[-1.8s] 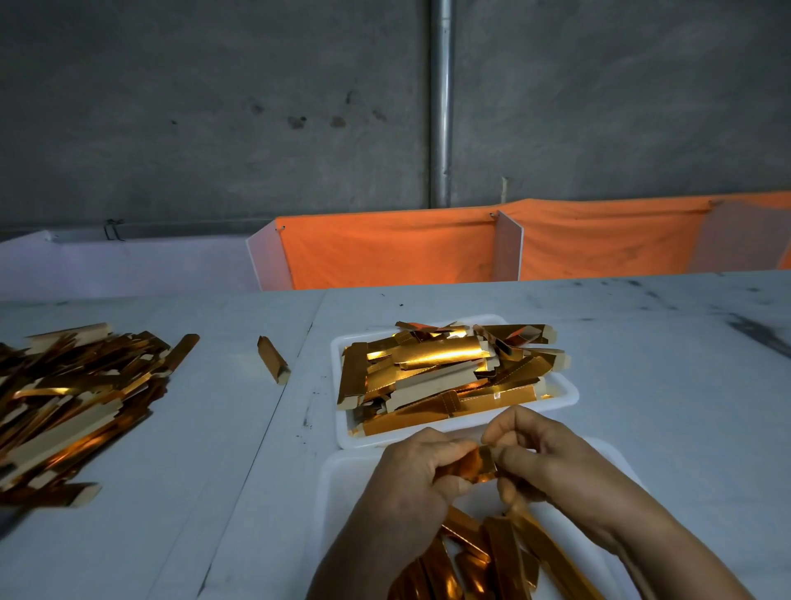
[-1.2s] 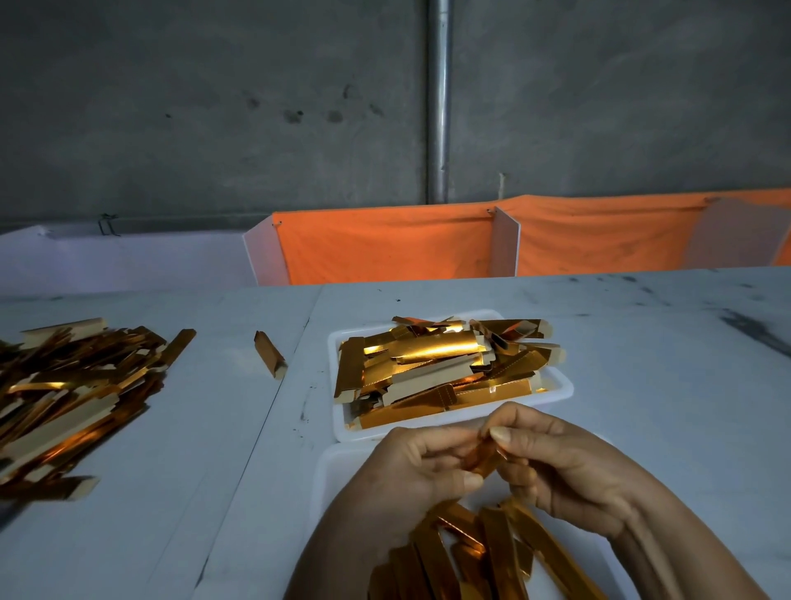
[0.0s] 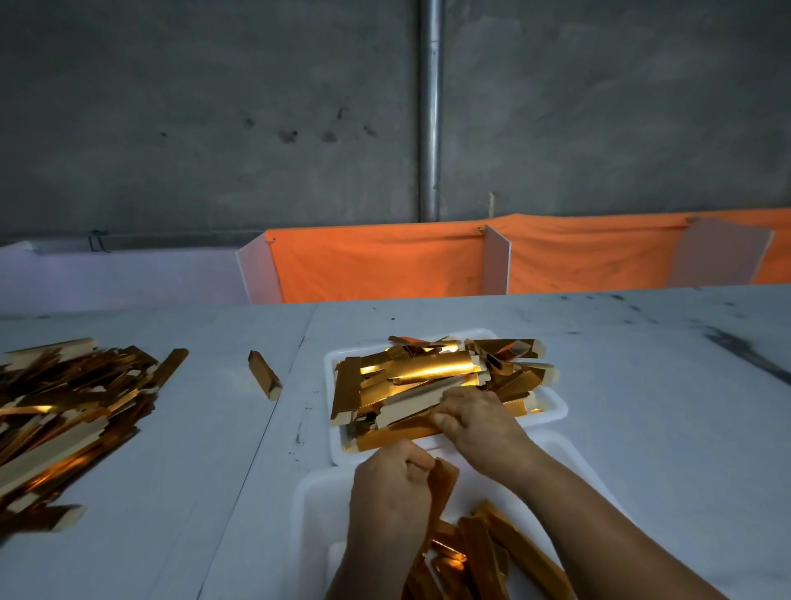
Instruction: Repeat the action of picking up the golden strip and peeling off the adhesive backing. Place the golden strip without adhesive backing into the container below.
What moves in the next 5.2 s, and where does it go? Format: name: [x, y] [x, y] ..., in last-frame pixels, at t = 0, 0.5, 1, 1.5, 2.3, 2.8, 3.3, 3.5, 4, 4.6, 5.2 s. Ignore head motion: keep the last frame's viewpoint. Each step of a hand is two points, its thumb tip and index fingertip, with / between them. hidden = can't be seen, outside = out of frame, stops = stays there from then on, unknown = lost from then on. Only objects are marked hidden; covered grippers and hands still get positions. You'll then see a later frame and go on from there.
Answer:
golden foil strip: [438, 497] [450, 552] stops
golden foil strip: [509, 408] [440, 379] [482, 446] [494, 436] [473, 434] [476, 441] [477, 449] [480, 448] [481, 449] [491, 446] [489, 451]
left hand: [409, 440]/[425, 435] [450, 442]/[441, 386] [459, 481]/[459, 436] [511, 470]/[492, 448] [484, 498]/[468, 437] [476, 459]/[466, 398] [468, 457]/[467, 404] [468, 447]/[471, 407] [475, 443]/[488, 444] [511, 476]/[490, 416] [501, 461]/[481, 396]
right hand: [435, 408]/[426, 409] [483, 400]/[472, 386] [513, 431]/[491, 433] [511, 438]/[491, 422] [505, 433]/[507, 416] [499, 433]/[488, 434] [493, 428]/[464, 444] [494, 435]/[468, 440] [494, 428]/[480, 449] [495, 418]/[489, 442] [509, 416]/[489, 419]

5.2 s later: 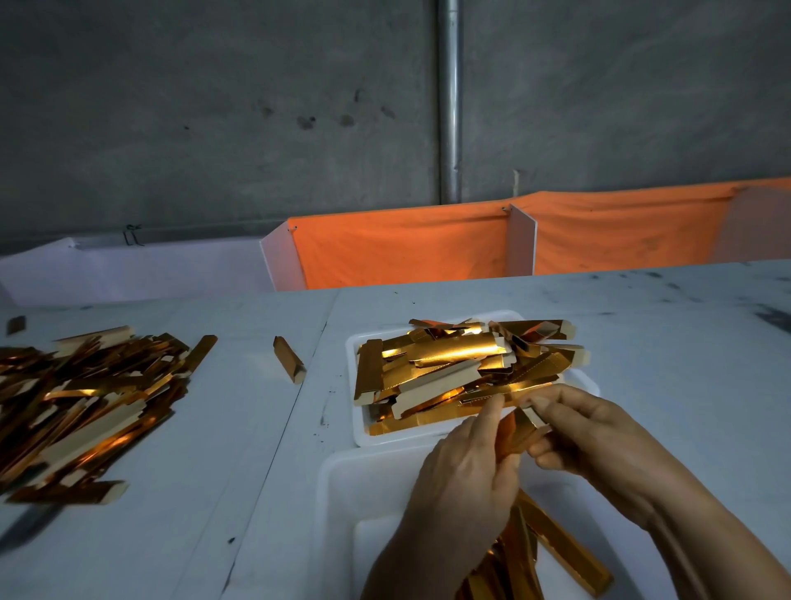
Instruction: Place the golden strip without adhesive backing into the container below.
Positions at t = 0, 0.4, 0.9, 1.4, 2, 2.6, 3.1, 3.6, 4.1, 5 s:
golden foil strip: [514, 434] [503, 432] [500, 438] [498, 453] [497, 453] [500, 455] [504, 446] [520, 454] [512, 453] [503, 475]
left hand: [527, 444]/[505, 378] [517, 453]/[501, 412] [521, 461]/[499, 413] [521, 463]/[509, 427] [519, 458]/[511, 425] [513, 453]/[510, 433] [517, 457]/[520, 429] [515, 458]/[523, 443] [523, 461]/[520, 429] [503, 435]/[506, 427]
right hand: [535, 399]/[514, 402] [528, 413]/[516, 414] [538, 430]/[516, 419] [517, 448]/[513, 441] [521, 445]/[512, 438] [515, 440]/[509, 436] [527, 430]/[512, 427] [522, 444]/[518, 442] [524, 437]/[481, 434] [513, 415]/[503, 433]

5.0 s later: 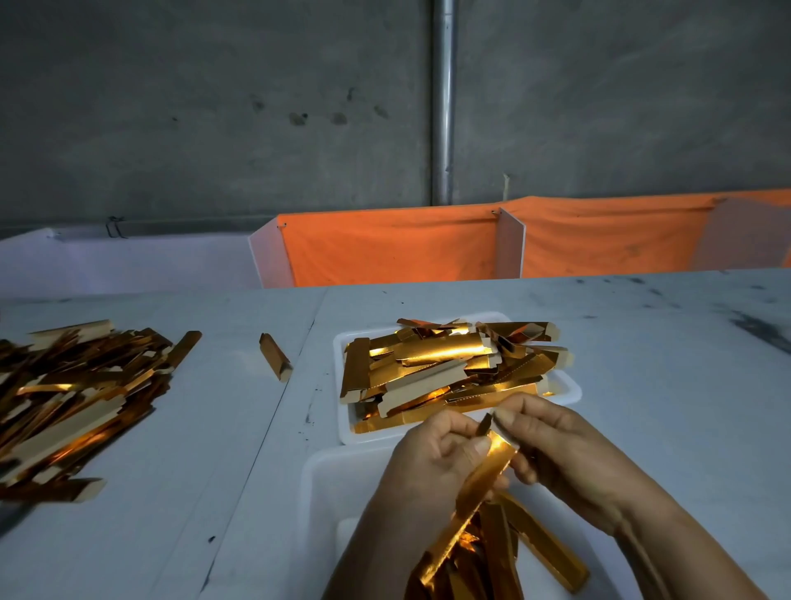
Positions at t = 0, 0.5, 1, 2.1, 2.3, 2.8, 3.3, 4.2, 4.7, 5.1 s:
golden foil strip: [486, 473] [486, 450] [476, 443] [481, 456] [481, 456] [479, 455] [480, 458] [474, 462] [476, 465] [481, 456]
left hand: [487, 434]/[490, 425] [515, 454]/[496, 395] [495, 438]/[492, 394] [502, 456]/[501, 400] [503, 457]/[502, 400] [498, 461]/[486, 433] [506, 461]/[501, 443] [504, 468]/[495, 444] [502, 463]/[500, 439] [511, 463]/[500, 438]
right hand: [497, 414]/[487, 431] [507, 426]/[493, 418] [504, 421]/[493, 430] [495, 448]/[488, 438] [490, 445]/[490, 439] [494, 449]/[488, 438] [500, 457]/[495, 442] [495, 452]/[491, 449] [495, 458]/[491, 449] [503, 433]/[492, 436]

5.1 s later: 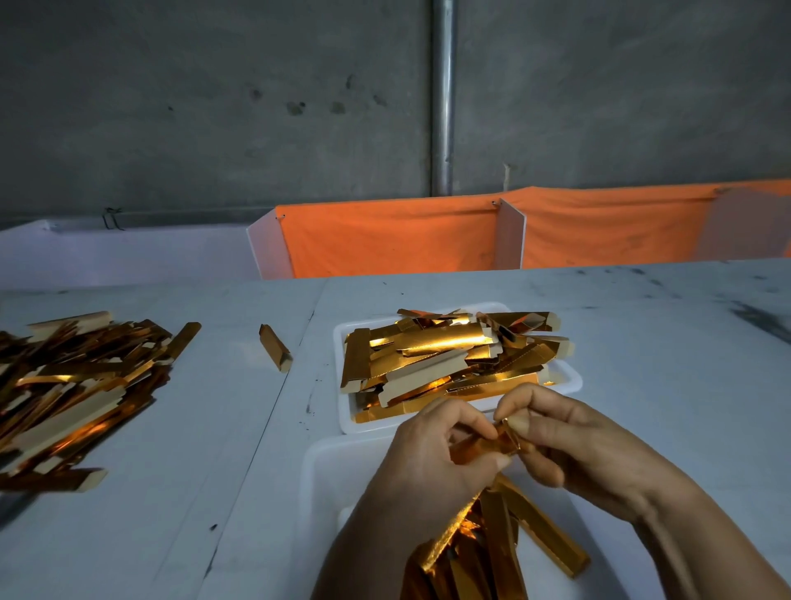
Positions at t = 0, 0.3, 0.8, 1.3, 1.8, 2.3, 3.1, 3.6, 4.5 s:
golden foil strip: [483, 444] [484, 450] [488, 449] [479, 431] [477, 428] [482, 436] [483, 445] [485, 427] [473, 425]
left hand: [513, 451]/[502, 427] [519, 457]/[508, 432] [517, 454]/[501, 418] [502, 432]/[484, 399] [497, 427]/[482, 395] [468, 396]/[478, 389] [475, 402]/[482, 408] [478, 397]/[488, 393] [502, 421]/[485, 391]
right hand: [505, 422]/[494, 425] [500, 433]/[490, 427] [504, 434]/[493, 431] [498, 429]/[502, 426] [476, 429]/[487, 420] [481, 423]/[481, 423] [483, 430]/[478, 432] [502, 398]/[481, 407] [500, 416]/[494, 419]

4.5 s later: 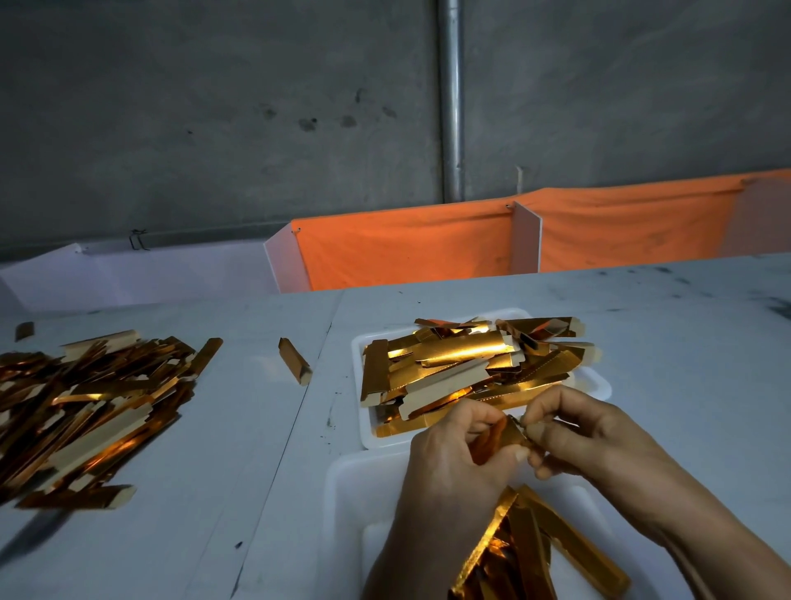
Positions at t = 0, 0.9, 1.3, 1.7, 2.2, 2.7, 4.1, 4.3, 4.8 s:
golden foil strip: [498, 439] [506, 450] [506, 453] [508, 452] [537, 447] [538, 443] [520, 447] [516, 449] [545, 424]
left hand: [529, 435]/[509, 403] [541, 449]/[524, 413] [539, 454]/[520, 420] [539, 457]/[527, 433] [557, 471]/[547, 439] [557, 472]/[536, 439] [564, 465]/[548, 427] [560, 460]/[549, 434] [533, 436]/[545, 409]
right hand: [527, 429]/[520, 432] [526, 440]/[514, 431] [524, 444]/[517, 433] [536, 429]/[527, 437] [551, 437]/[531, 432] [557, 436]/[536, 429] [547, 430]/[525, 428] [542, 438]/[525, 435] [555, 425]/[526, 414]

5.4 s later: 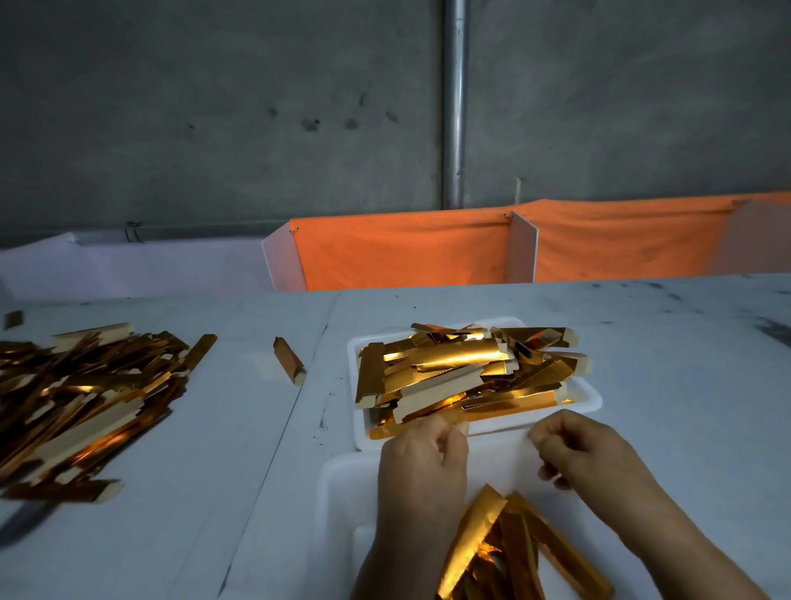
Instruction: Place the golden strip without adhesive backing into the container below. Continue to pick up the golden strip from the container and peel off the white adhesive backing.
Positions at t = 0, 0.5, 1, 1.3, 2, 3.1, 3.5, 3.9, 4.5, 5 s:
golden foil strip: [507, 397] [503, 393] [500, 397] [474, 415] [488, 422] [515, 444] [521, 434] [516, 436] [537, 443] [535, 422]
left hand: [463, 410]/[464, 430] [471, 419]/[470, 426] [468, 419]/[470, 415] [502, 418]/[479, 395] [512, 418]/[511, 404] [532, 460]/[501, 392] [526, 448]/[514, 385] [512, 507]/[515, 448] [515, 442]/[536, 441] [528, 431]/[550, 425]
right hand: [535, 431]/[529, 444] [529, 388]/[519, 385] [527, 389]/[517, 384] [507, 461]/[500, 450] [489, 490]/[488, 446] [533, 421]/[529, 433] [534, 428]/[522, 430] [536, 426]/[524, 430] [550, 429]/[536, 428] [573, 407]/[562, 416]

